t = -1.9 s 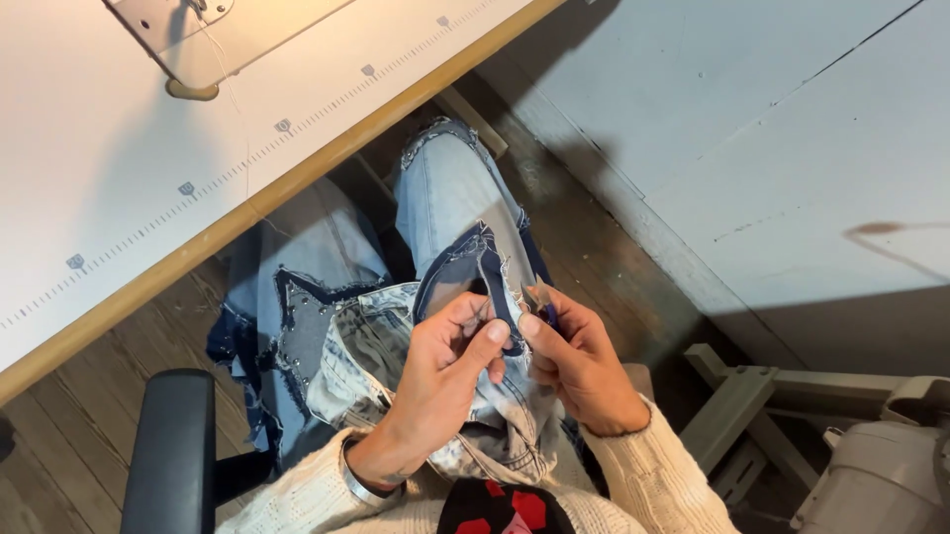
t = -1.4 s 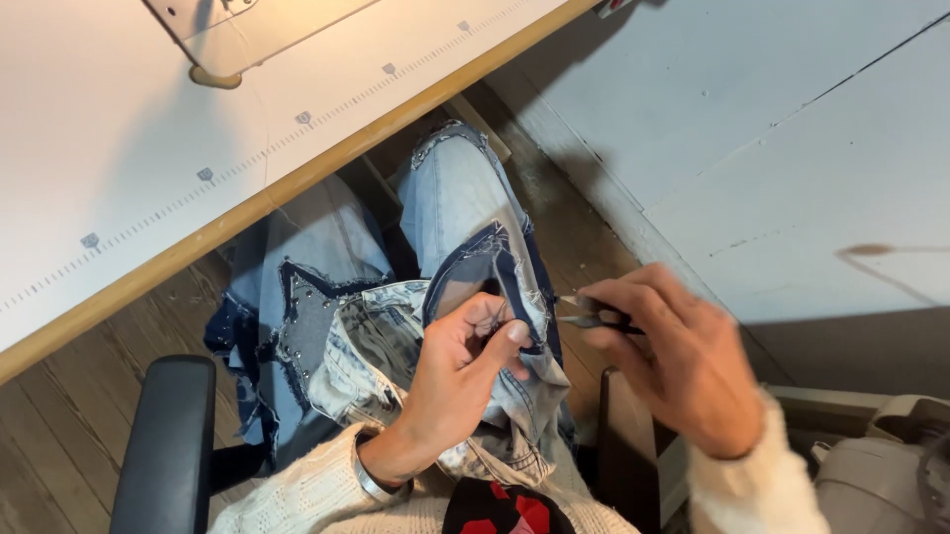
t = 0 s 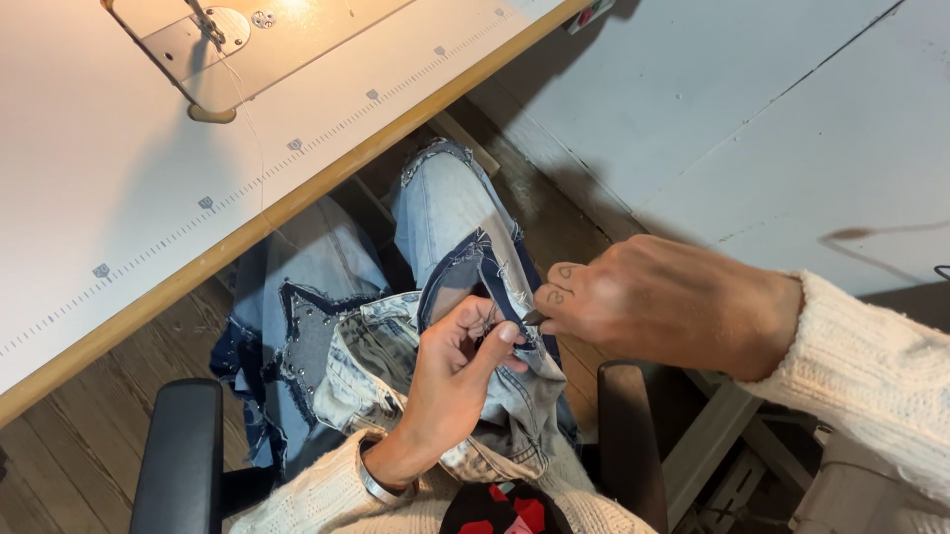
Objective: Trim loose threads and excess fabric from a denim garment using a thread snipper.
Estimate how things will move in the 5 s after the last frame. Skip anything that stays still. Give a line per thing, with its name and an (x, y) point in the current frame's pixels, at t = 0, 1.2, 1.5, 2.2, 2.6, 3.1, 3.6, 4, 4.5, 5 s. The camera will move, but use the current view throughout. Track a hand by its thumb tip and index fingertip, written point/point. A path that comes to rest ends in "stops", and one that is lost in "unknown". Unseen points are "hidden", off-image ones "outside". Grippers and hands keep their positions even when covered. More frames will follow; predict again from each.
blue-handled thread snipper: (537, 317) (588, 261) (548, 303) (542, 326) (533, 327) (535, 338) (534, 341) (589, 355) (567, 371) (568, 361)
left hand: (514, 330)/(519, 333) (520, 330)/(528, 332) (520, 335)/(518, 348) (479, 331)/(491, 345) (490, 333)/(489, 348) (493, 345)/(478, 369) (495, 356)/(489, 376) (503, 342)/(508, 358) (524, 338)/(516, 366) (527, 341)/(532, 354)
right hand: (562, 323)/(571, 312) (560, 320)/(588, 293) (535, 329)/(539, 344) (522, 335)/(514, 343) (518, 339)/(507, 342) (516, 357)/(511, 359) (513, 349)/(508, 353) (617, 350)/(559, 357) (556, 380)/(558, 391) (551, 366)/(555, 383)

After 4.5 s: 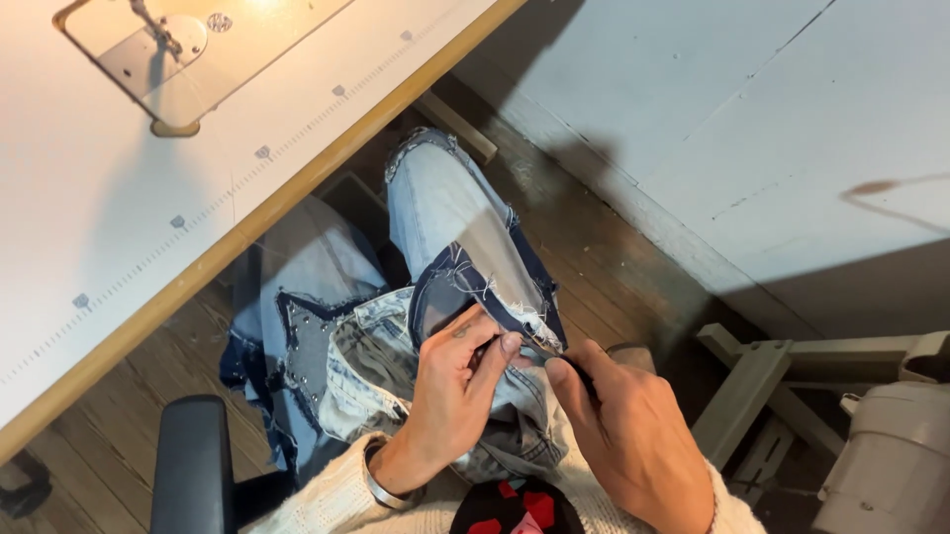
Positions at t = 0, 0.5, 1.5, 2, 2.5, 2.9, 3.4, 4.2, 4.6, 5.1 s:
blue-handled thread snipper: (567, 362) (566, 352) (566, 353) (563, 350) (532, 331) (549, 315) (590, 308) (549, 348) (550, 344) (572, 349)
left hand: (517, 333)/(512, 362) (520, 335)/(528, 348) (519, 338)/(525, 350) (519, 340)/(527, 350) (506, 363)/(497, 376) (490, 348)/(486, 357) (512, 329)/(506, 344) (524, 336)/(525, 345) stops
right hand: (555, 373)/(559, 383) (549, 359)/(555, 376) (554, 359)/(555, 392) (560, 359)/(560, 394) (532, 356)/(521, 338) (525, 320)/(523, 314) (611, 322)/(576, 321) (561, 356)/(577, 380) (556, 353)/(567, 377) (562, 351)/(567, 366)

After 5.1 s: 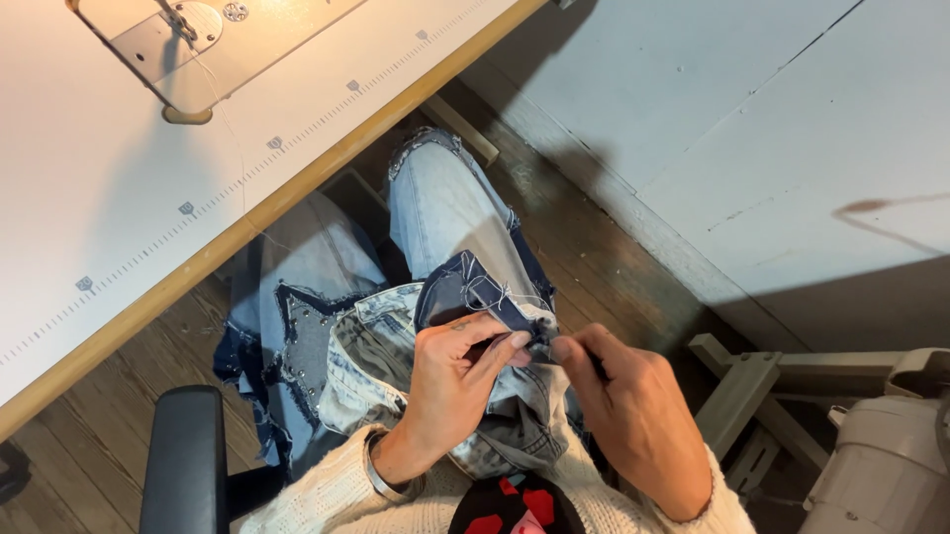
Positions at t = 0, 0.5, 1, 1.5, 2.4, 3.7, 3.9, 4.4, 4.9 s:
blue-handled thread snipper: (570, 350) (556, 319) (549, 313) (555, 347) stops
left hand: (523, 342)/(525, 346) (513, 354)/(511, 352) (500, 327)/(480, 342) (510, 324)/(494, 344) (510, 331)/(502, 344) stops
right hand: (560, 351)/(565, 366) (543, 338)/(538, 313) (522, 316)/(516, 314) (548, 365)/(552, 362) (538, 349)/(550, 362) (535, 349)/(542, 357) (538, 350)/(541, 362) (536, 343)/(538, 357) (537, 350)/(544, 355)

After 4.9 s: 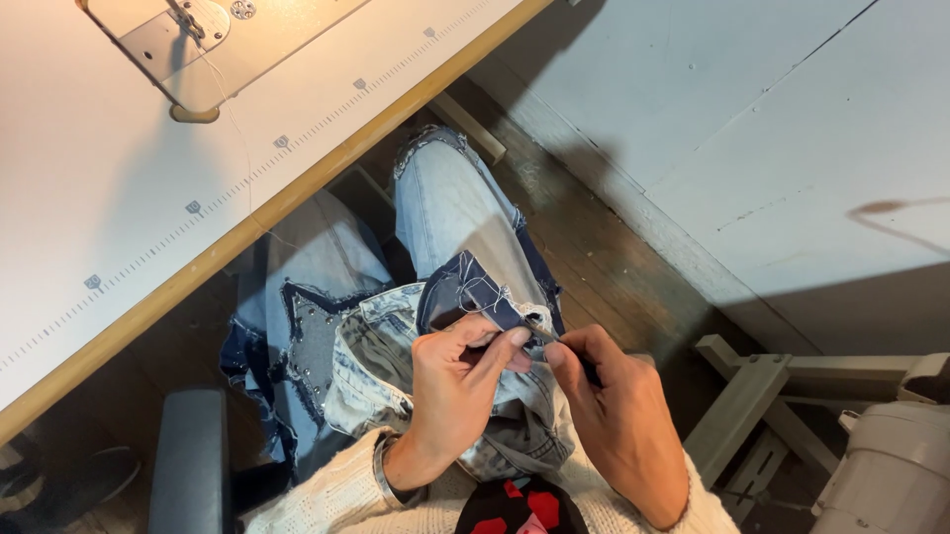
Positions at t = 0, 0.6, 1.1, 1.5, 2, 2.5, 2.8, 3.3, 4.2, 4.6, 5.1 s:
blue-handled thread snipper: (564, 350) (565, 349) (564, 349) (566, 345) (543, 325) (549, 311) (609, 294) (547, 341) (565, 319) (539, 340) (541, 338)
left hand: (522, 340)/(520, 349) (523, 342)/(522, 349) (521, 340)/(522, 345) (523, 341)/(524, 350) (520, 345)/(506, 364) (502, 329)/(490, 331) (508, 321)/(488, 349) (510, 332)/(508, 347) (506, 331)/(502, 346) (508, 335)/(504, 347) (510, 337)/(504, 355)
right hand: (549, 355)/(555, 359) (550, 356)/(554, 362) (547, 355)/(551, 368) (548, 351)/(550, 363) (543, 350)/(535, 322) (530, 321)/(527, 305) (617, 323)/(588, 297) (538, 352)/(546, 362) (565, 332)/(559, 345) (535, 356)/(539, 367) (538, 350)/(539, 364)

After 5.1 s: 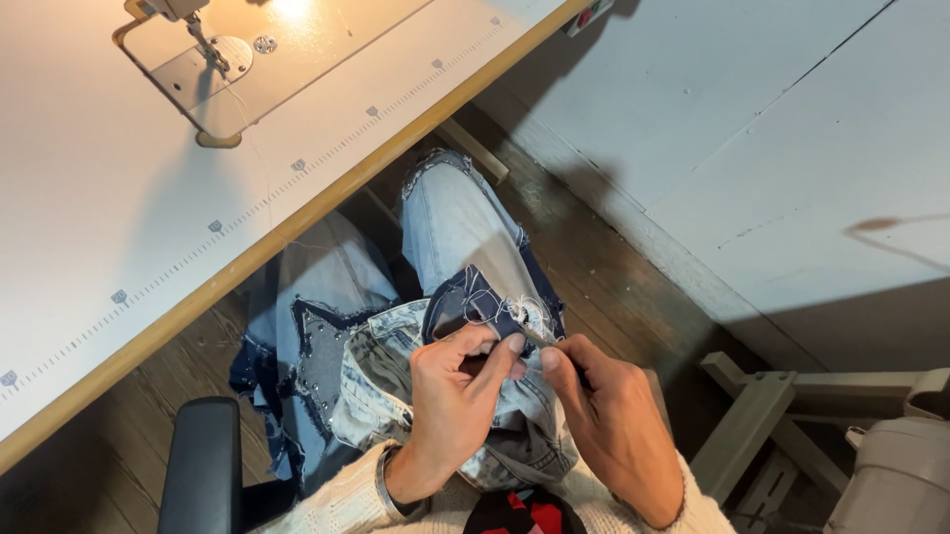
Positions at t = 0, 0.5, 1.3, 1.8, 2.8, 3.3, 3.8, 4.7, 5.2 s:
blue-handled thread snipper: (549, 347) (574, 340) (555, 308) (551, 356) (554, 347) (564, 353) (548, 342) stops
left hand: (519, 345)/(513, 364) (514, 345)/(505, 362) (503, 340)/(501, 342) (506, 331)/(501, 333) (507, 338)/(505, 340) (510, 340)/(508, 342) (506, 336)/(501, 341) (509, 336)/(509, 338) (511, 342)/(511, 346)
right hand: (546, 359)/(547, 372) (573, 350)/(564, 359) (530, 313)/(524, 323) (549, 371)/(541, 389) (537, 352)/(539, 366) (539, 353)/(544, 363) (552, 345)/(545, 383) (546, 360)/(540, 376) (542, 352)/(540, 375)

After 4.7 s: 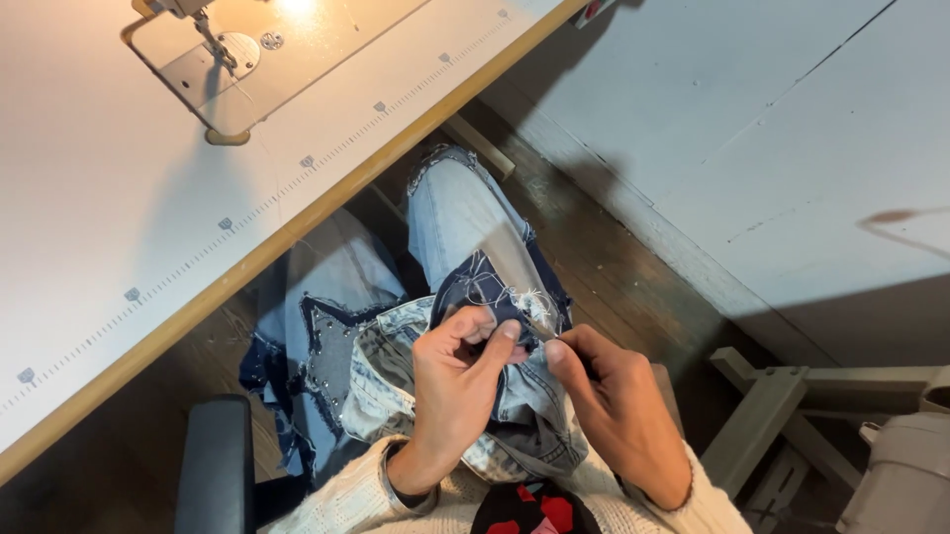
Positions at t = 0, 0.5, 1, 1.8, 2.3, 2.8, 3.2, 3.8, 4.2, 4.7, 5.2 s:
blue-handled thread snipper: (552, 338) (552, 337) (563, 344) (558, 343) (566, 336) (548, 341) (546, 338) (557, 312) (562, 299) (555, 309) (555, 345)
left hand: (515, 329)/(515, 331) (517, 335)/(517, 339) (518, 340)/(519, 342) (514, 338)/(517, 344) (512, 335)/(509, 330) (513, 336)/(512, 335) (513, 337)/(514, 346) (518, 340)/(509, 347) (502, 335)/(500, 337) (505, 326)/(484, 353) (511, 325)/(497, 346)
right hand: (552, 352)/(547, 369) (549, 345)/(546, 368) (543, 349)/(551, 358) (547, 355)/(553, 359) (565, 346)/(557, 373) (549, 350)/(545, 375) (547, 349)/(543, 373) (537, 334)/(521, 317) (543, 302)/(534, 305) (534, 308)/(524, 309) (551, 354)/(558, 355)

